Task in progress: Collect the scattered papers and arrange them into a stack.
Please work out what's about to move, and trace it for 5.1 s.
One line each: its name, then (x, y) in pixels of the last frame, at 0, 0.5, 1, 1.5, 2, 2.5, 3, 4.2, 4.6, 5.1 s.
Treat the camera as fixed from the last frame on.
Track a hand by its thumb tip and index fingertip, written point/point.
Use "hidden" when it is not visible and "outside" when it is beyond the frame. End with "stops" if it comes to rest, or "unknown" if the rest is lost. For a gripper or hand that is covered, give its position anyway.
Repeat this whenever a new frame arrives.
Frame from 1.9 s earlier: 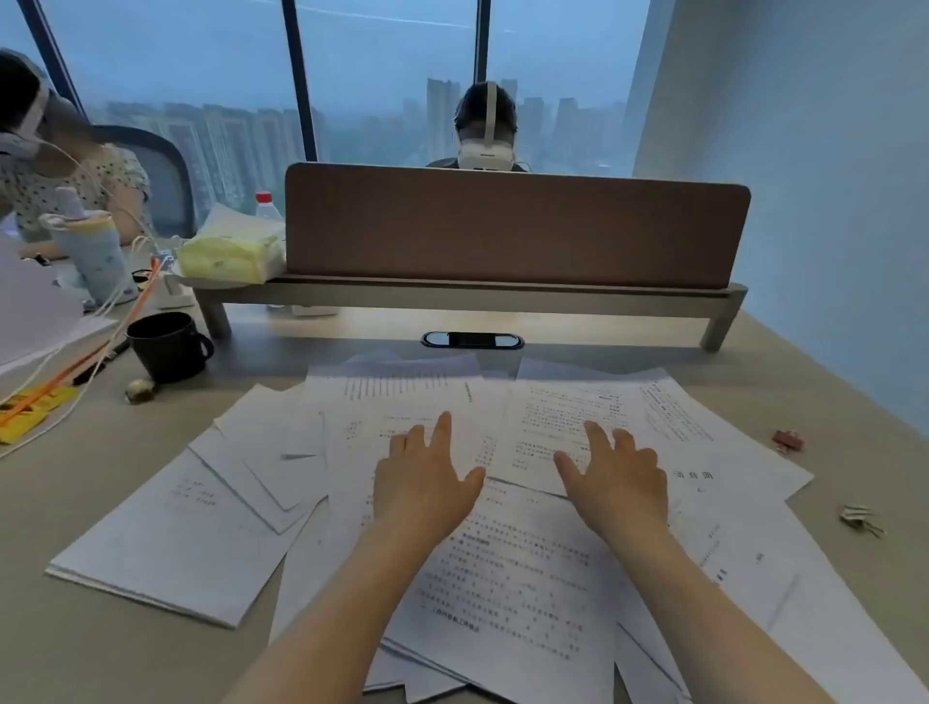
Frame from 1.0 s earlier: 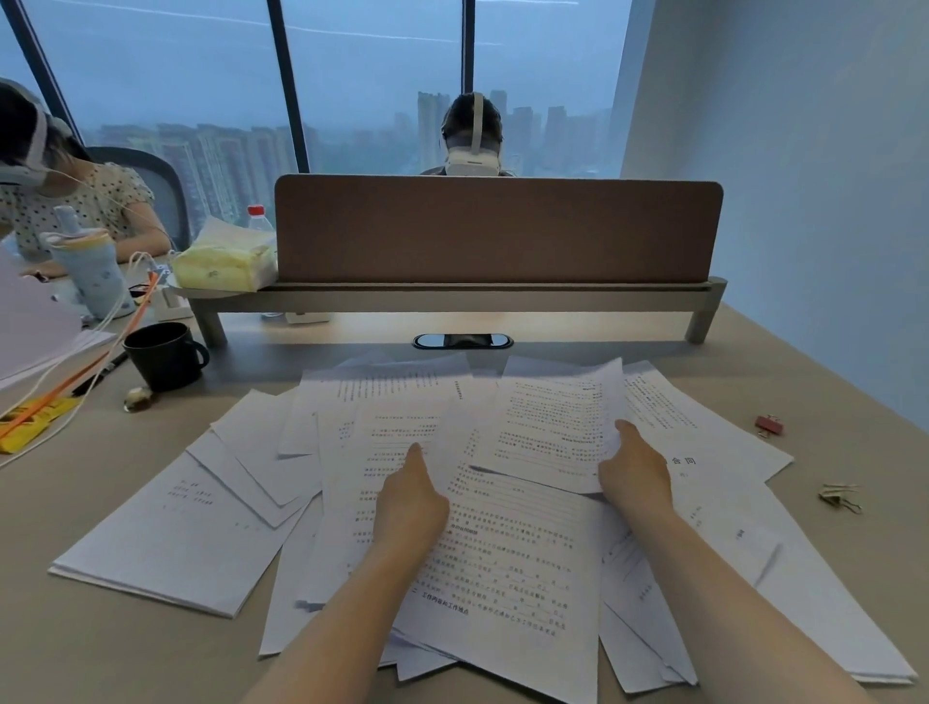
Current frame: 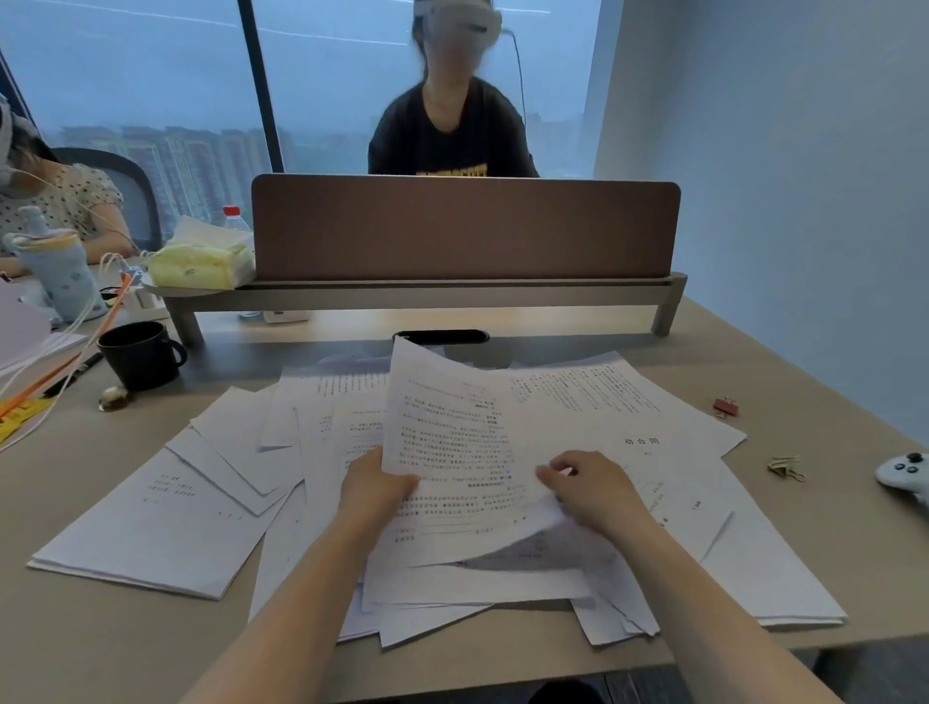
stack of printed papers: (462, 464) (444, 459) (459, 465) (485, 484) (473, 482) (440, 466) (433, 474) (422, 468) (420, 475) (427, 451)
printed form sheets: (660, 523) (630, 531) (629, 503) (654, 530) (638, 510) (618, 415) (569, 357) hidden hidden hidden
densely printed sheets: hidden hidden hidden hidden hidden (622, 566) (622, 566) (594, 509) (595, 508) (600, 426)
left hand: (413, 483)/(421, 461) (390, 476)/(393, 452) (408, 479)/(405, 457) (427, 497)/(435, 471) (422, 499)/(421, 470) (385, 484)/(385, 457) (382, 478)/(391, 458) (375, 475)/(367, 448) (373, 479)/(365, 455) (385, 453)/(377, 434)
right hand: (538, 466)/(549, 473) (605, 486)/(647, 444) (652, 463)/(672, 465) (655, 517)/(708, 485) (673, 503)/(686, 489) (697, 416)/(698, 425) (645, 368)/(643, 366) (573, 471)/(631, 445) (604, 486)/(638, 461) (649, 423)/(645, 422)

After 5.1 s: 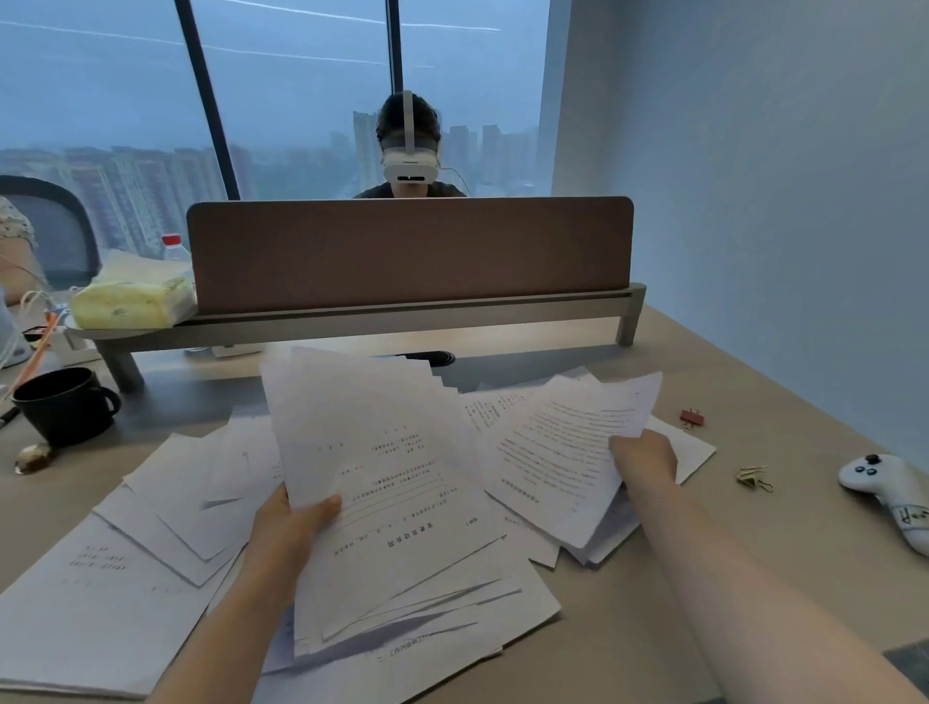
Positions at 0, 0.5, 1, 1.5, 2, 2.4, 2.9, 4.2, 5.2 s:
stack of printed papers: (389, 494) (405, 483) (404, 484) (404, 483) (410, 487) (411, 490) (407, 492) (437, 504) (404, 500)
densely printed sheets: (569, 453) (554, 445) (554, 450) (581, 473) (578, 478) (576, 475) (588, 425) (545, 347) hidden
left hand: (342, 502)/(333, 480) (364, 485)/(354, 467) (365, 487)/(357, 469) (363, 487)/(355, 470) (369, 489)/(363, 472) (371, 488)/(363, 471) (369, 496)/(359, 475) (389, 507)/(372, 491) (385, 534)/(376, 513)
right hand: (618, 443)/(615, 442) (601, 429)/(648, 419) (594, 443)/(638, 437) (651, 455)/(687, 418) (619, 449)/(679, 435) (644, 454)/(662, 448) (678, 396)/(679, 406) (615, 397)/(620, 393) (443, 557)/(439, 579)

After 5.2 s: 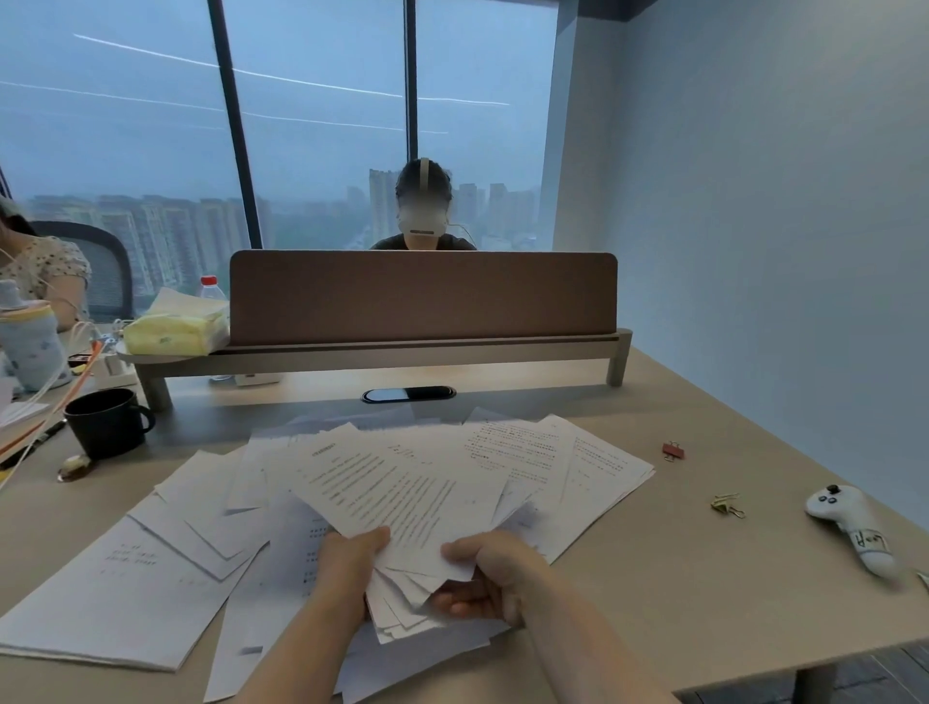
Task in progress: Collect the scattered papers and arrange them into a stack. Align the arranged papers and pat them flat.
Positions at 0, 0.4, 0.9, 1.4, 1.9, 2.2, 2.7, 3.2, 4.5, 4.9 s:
stack of printed papers: (406, 508) (393, 484) (414, 408) (420, 420) (431, 421) (488, 444) (525, 474) (558, 480) (554, 487) (564, 480)
printed sheets with bold headings: hidden hidden (366, 577) (366, 577) (366, 577) (366, 577) (361, 566) (403, 579) (394, 577) (396, 541)
left hand: (388, 539)/(381, 522) (377, 515)/(364, 491) (377, 448)/(376, 431) (368, 448)/(359, 442) (353, 483)/(342, 469) (386, 612)/(380, 532) (384, 625)/(412, 564) (454, 631)/(441, 604) (410, 621)/(445, 566) (381, 552)/(382, 548)
right hand: (440, 557)/(435, 578) (476, 480)/(477, 510) (500, 395)/(529, 392) (465, 443)/(475, 425) (474, 444)/(469, 443) (521, 457)/(521, 459) (552, 493)/(554, 488) (575, 505)/(580, 497) stops

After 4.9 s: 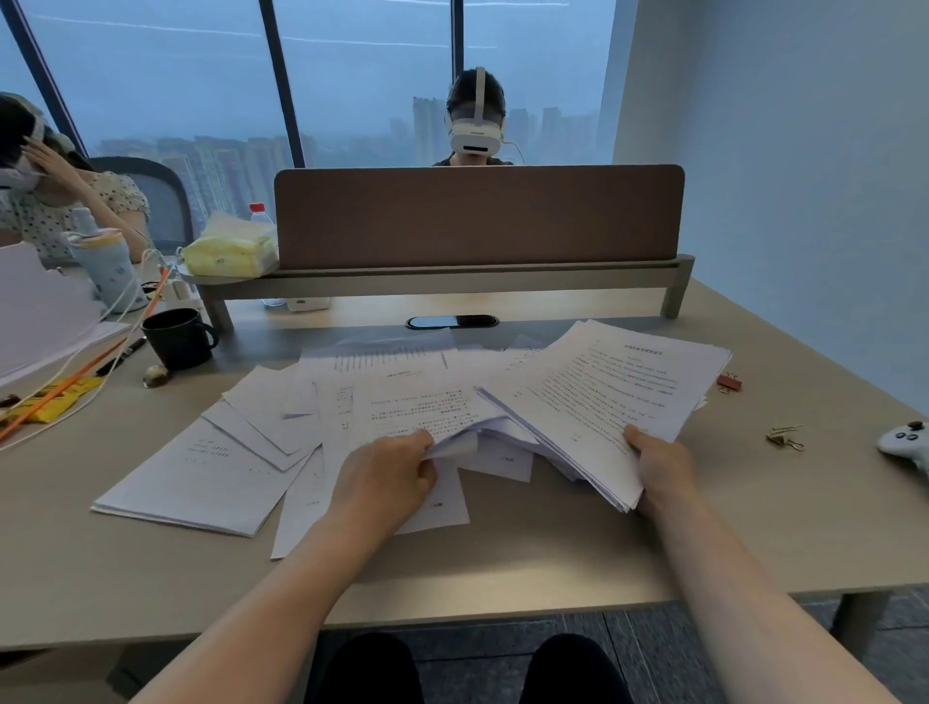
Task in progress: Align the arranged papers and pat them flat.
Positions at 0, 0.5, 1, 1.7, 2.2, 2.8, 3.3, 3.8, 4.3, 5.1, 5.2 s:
stack of printed papers: (607, 404) (594, 408) (539, 433) (515, 447) (513, 437) (498, 378) (482, 320) (486, 351) (497, 373) (499, 348) (504, 348)
printed sheets with bold headings: (428, 414) (414, 363) (475, 346) (499, 399) hidden hidden hidden hidden hidden hidden hidden
left hand: (421, 456)/(422, 453) (368, 392)/(372, 406) (446, 403)/(444, 406) (473, 485)/(489, 487) (506, 465)/(495, 444) (433, 373)/(423, 373) (430, 325)/(409, 318) (440, 342)/(418, 329) (454, 361)/(444, 349) (446, 350)/(450, 344) (442, 350)/(444, 348)
right hand: (618, 433)/(625, 425) (617, 436)/(617, 428) (581, 437)/(570, 436) (563, 426)/(554, 437) (567, 466)/(561, 456) (559, 411)/(551, 402) (548, 355)/(549, 346) (547, 353)/(540, 342) (544, 357)/(539, 350) (537, 366)/(530, 363) (546, 360)/(541, 365)

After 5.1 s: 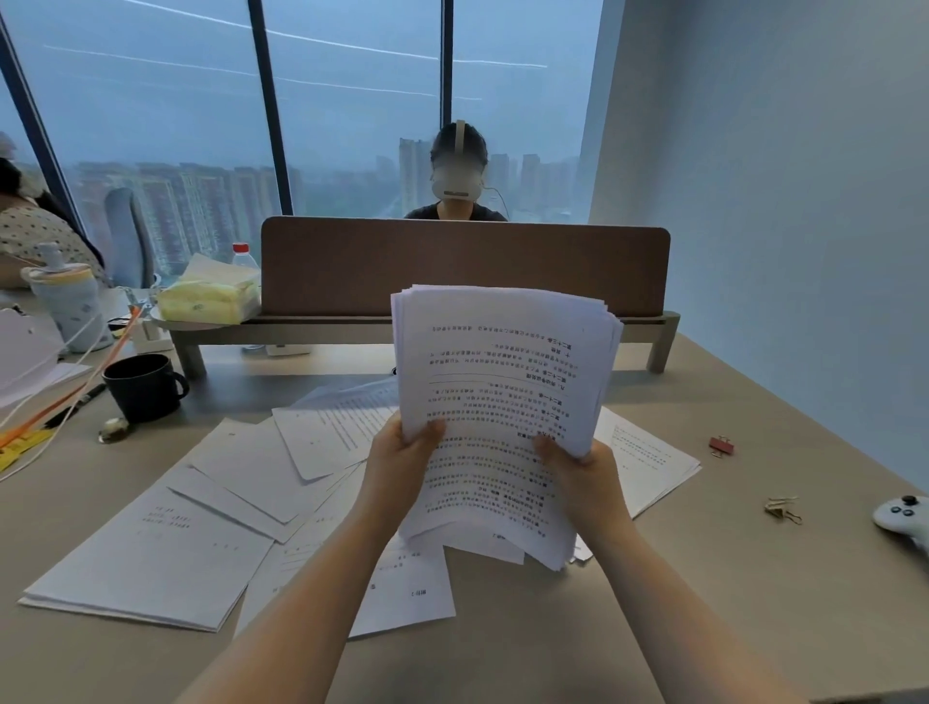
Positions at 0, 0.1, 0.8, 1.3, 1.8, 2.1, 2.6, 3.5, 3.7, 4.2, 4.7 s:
stack of printed papers: (496, 418) (502, 418) (505, 487) (507, 487) stops
fanned bunch of white sheets: (174, 530) (174, 530) (174, 530) (220, 485) (242, 484) (246, 482) (247, 483) (248, 475) (242, 478) (232, 498) (247, 493)
left hand: (440, 419)/(445, 412) (437, 420)/(437, 415) (310, 480)/(321, 443) (293, 458)/(295, 473) (318, 520)/(308, 485) (303, 520)/(307, 470) (296, 532)/(307, 467) (272, 472)/(274, 481) (256, 483)/(257, 491) (249, 572)/(259, 515) (265, 521)/(269, 521)
right hand: (537, 438)/(530, 436) (546, 432)/(541, 438) (542, 485)/(534, 482) (544, 488)/(539, 482) stops

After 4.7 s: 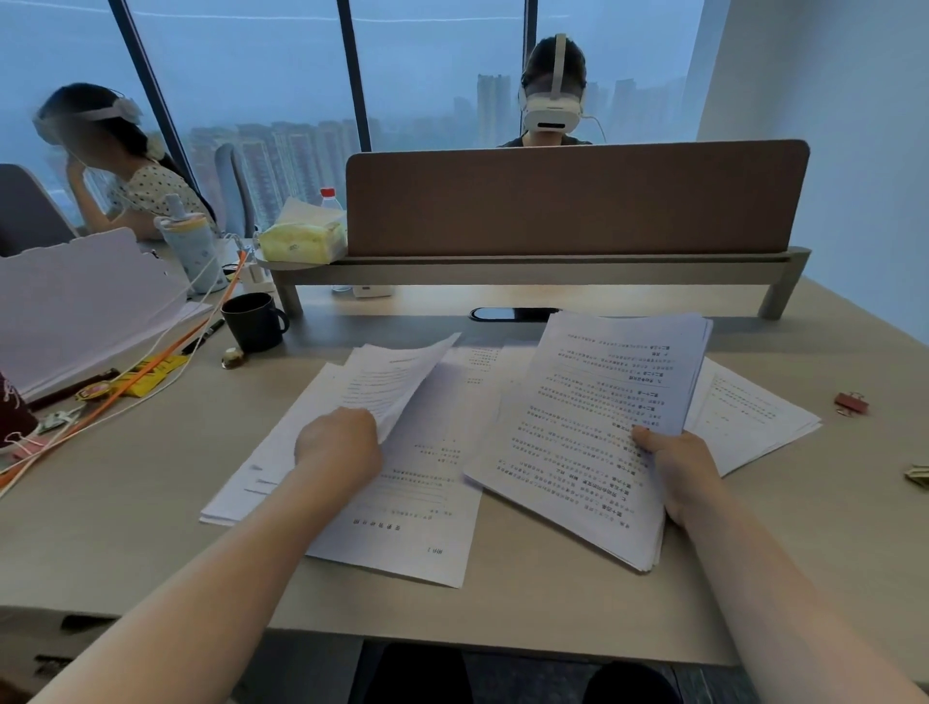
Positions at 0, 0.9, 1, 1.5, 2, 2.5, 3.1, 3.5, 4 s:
stack of printed papers: (595, 428) (620, 419) (617, 419) (602, 424) (630, 446) (583, 430) (571, 389) (557, 304) (526, 357)
fanned bunch of white sheets: (341, 414) (397, 451) (393, 445) (413, 388) (549, 407) (573, 413) hidden hidden hidden
left hand: (357, 440)/(361, 440) (451, 506)/(440, 466) (439, 492)/(437, 476) (420, 414)/(422, 415) (575, 432)/(577, 431) (641, 470)/(613, 481) (495, 374)/(443, 350) (473, 337)/(465, 331) (475, 363)/(463, 357)
right hand: (631, 433)/(630, 426) (648, 434)/(647, 424) (648, 434)/(647, 424) (645, 437)/(643, 423) (660, 398)/(635, 418) (629, 442)/(622, 425) (624, 409)/(622, 396) (617, 341)/(612, 325) (571, 356)/(578, 347)

